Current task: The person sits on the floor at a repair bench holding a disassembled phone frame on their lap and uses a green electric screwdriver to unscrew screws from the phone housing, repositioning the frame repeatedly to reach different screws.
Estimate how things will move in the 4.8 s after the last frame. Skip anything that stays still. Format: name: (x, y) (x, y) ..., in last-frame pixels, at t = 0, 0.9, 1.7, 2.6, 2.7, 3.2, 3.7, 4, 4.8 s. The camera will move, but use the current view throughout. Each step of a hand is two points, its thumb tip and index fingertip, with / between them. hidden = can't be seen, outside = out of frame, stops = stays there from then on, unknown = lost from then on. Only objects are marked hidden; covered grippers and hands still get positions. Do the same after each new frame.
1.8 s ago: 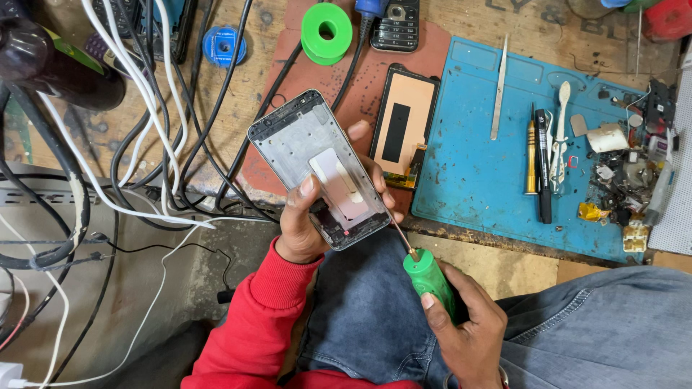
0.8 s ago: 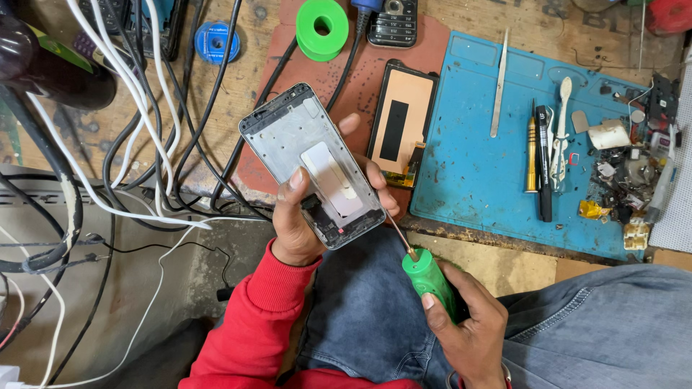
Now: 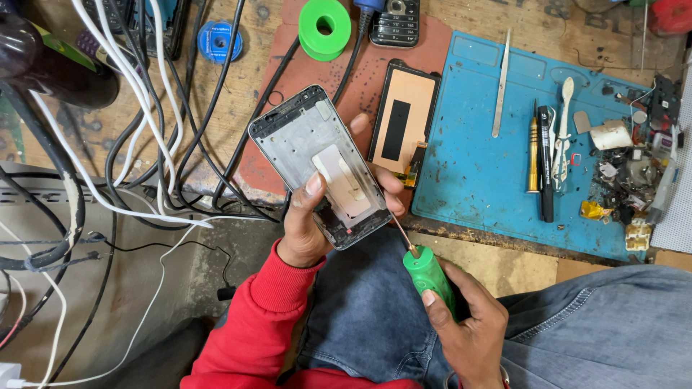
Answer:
left hand: (316, 179)/(362, 117) (314, 175)/(370, 121) (249, 159)/(373, 133) (252, 160)/(368, 137) (253, 153)/(370, 140) (251, 161)/(367, 136) (243, 159)/(367, 132) (239, 159)/(359, 135) (233, 162)/(350, 126)

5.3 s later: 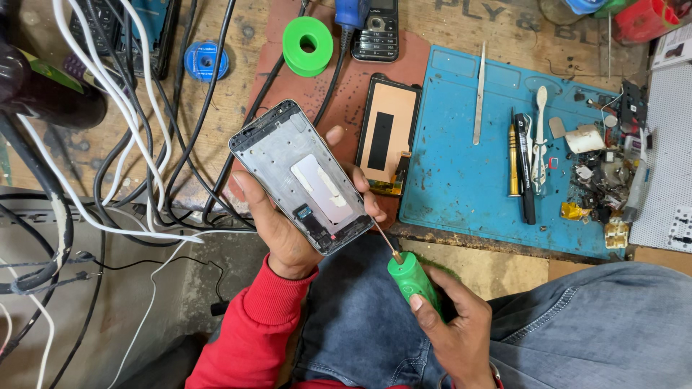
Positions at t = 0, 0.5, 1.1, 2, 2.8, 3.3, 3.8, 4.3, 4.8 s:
disassembled silver phone frame: (302, 178) (302, 178) (304, 178) (304, 178) (307, 180) (309, 180) (314, 180) stops
left hand: (226, 178)/(337, 135) (227, 177)/(337, 135) (229, 178)/(342, 136) (230, 175)/(344, 132) (230, 180)/(346, 140) (234, 179)/(348, 139) (240, 178)/(351, 147) (245, 173)/(355, 155) (248, 172)/(358, 160)
right hand: (414, 299)/(424, 269) (414, 298)/(419, 270) (414, 297)/(420, 268) (414, 297)/(420, 266) (412, 292)/(416, 261) (409, 288)/(414, 258) (409, 285)/(415, 256) stops

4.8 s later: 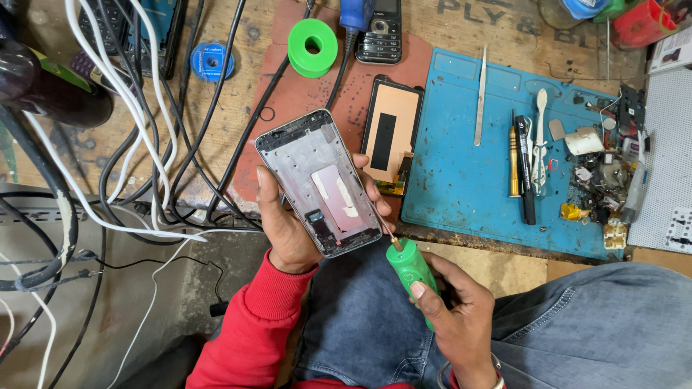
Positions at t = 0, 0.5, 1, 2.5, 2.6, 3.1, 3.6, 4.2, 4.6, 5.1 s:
green electric screwdriver: (410, 267) (412, 267) (412, 267) (413, 262) (414, 263) (424, 271) (487, 242) (444, 244) stops
left hand: (251, 171)/(360, 161) (253, 170)/(362, 165) (256, 170)/(363, 166) (260, 173)/(371, 170) (262, 173)/(370, 169) (253, 171)/(359, 151) (268, 161)/(373, 153) (270, 164)/(377, 163) (265, 167)/(372, 164) (265, 167)/(373, 166)
right hand: (415, 287)/(420, 257) (418, 288)/(422, 257) (418, 287)/(422, 256) (418, 281)/(423, 250) (418, 281)/(423, 250) (422, 285)/(422, 260) (487, 264)/(505, 229) (441, 261)/(453, 231) stops

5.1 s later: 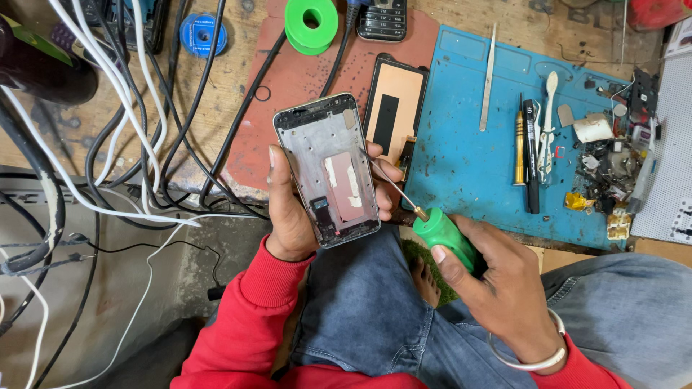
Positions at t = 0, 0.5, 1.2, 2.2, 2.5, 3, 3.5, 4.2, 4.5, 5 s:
disassembled silver phone frame: (327, 171) (327, 170) (325, 168) (322, 168) (322, 168) (321, 168) (324, 170) (308, 159) stops
green electric screwdriver: (441, 236) (439, 235) (430, 235) (423, 230) (423, 230) (424, 229) (429, 227) (415, 232) stops
left hand: (260, 150)/(374, 151) (261, 151)/(373, 150) (260, 153)/(372, 142) (256, 158)/(366, 148) (254, 157)/(364, 149) (253, 154)/(366, 151) (259, 157)/(369, 152) (234, 156)/(348, 134) (232, 158)/(347, 134) (230, 161)/(343, 130)
right hand: (438, 253)/(451, 220) (435, 252)/(447, 219) (427, 252)/(442, 218) (419, 245)/(431, 211) (418, 244)/(430, 210) (420, 245)/(433, 212) (423, 242)/(435, 211) (418, 255)/(425, 217) stops

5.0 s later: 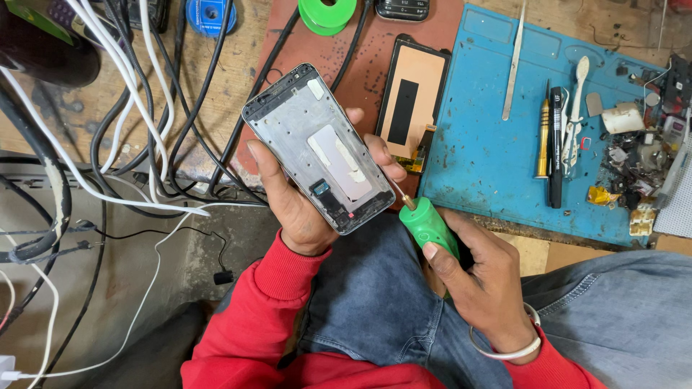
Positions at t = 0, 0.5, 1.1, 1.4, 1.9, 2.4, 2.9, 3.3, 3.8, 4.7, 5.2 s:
disassembled silver phone frame: (318, 149) (316, 152) (315, 151) (322, 151) (333, 154) (336, 157) (336, 161) (337, 164) (339, 166) (342, 167) (344, 171)
green electric screwdriver: (426, 225) (424, 223) (424, 228) (425, 227) (431, 226) (433, 225) (434, 225) (435, 223) (436, 223) (440, 222) (442, 220)
left hand: (239, 148)/(357, 117) (239, 156)/(355, 122) (237, 150)/(353, 117) (246, 147)/(364, 120) (261, 145)/(380, 133) (266, 151)/(370, 122) (267, 152)/(379, 139) (270, 152)/(382, 134) (270, 154)/(383, 141) (276, 157)/(389, 150) (280, 157)/(392, 149)
right hand: (427, 246)/(437, 208) (428, 245)/(432, 212) (426, 251)/(435, 217) (427, 249)/(436, 215) (435, 247)/(443, 210) (438, 245)/(440, 213) (438, 246)/(442, 212) (440, 245)/(444, 209) (443, 246)/(445, 211) (446, 245)/(450, 210) (449, 243)/(453, 207)

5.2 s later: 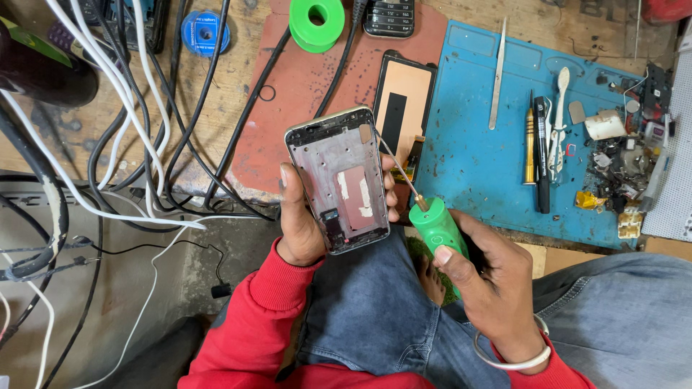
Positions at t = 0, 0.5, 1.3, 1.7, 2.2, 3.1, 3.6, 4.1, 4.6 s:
disassembled silver phone frame: (337, 182) (338, 181) (347, 188) (355, 194) (316, 213) (312, 219) (312, 218) (304, 224) (320, 225)
green electric screwdriver: (436, 227) (439, 225) (461, 219) (540, 195) (470, 224) (465, 229) (468, 228) (448, 229) (455, 232)
left hand: (274, 170)/(385, 159) (277, 171)/(386, 159) (282, 167)/(378, 154) (297, 160)/(397, 163) (289, 143)/(397, 144) (283, 155)/(390, 162) (283, 155)/(389, 162) (279, 161)/(379, 169) (298, 163)/(397, 167)
right hand: (442, 250)/(446, 215) (443, 248)/(449, 215) (460, 240)/(474, 205) (535, 220)/(551, 185) (464, 245)/(482, 203) (460, 250)/(473, 207) (462, 248)/(478, 207) (442, 253)/(458, 208) (451, 256)/(465, 211)

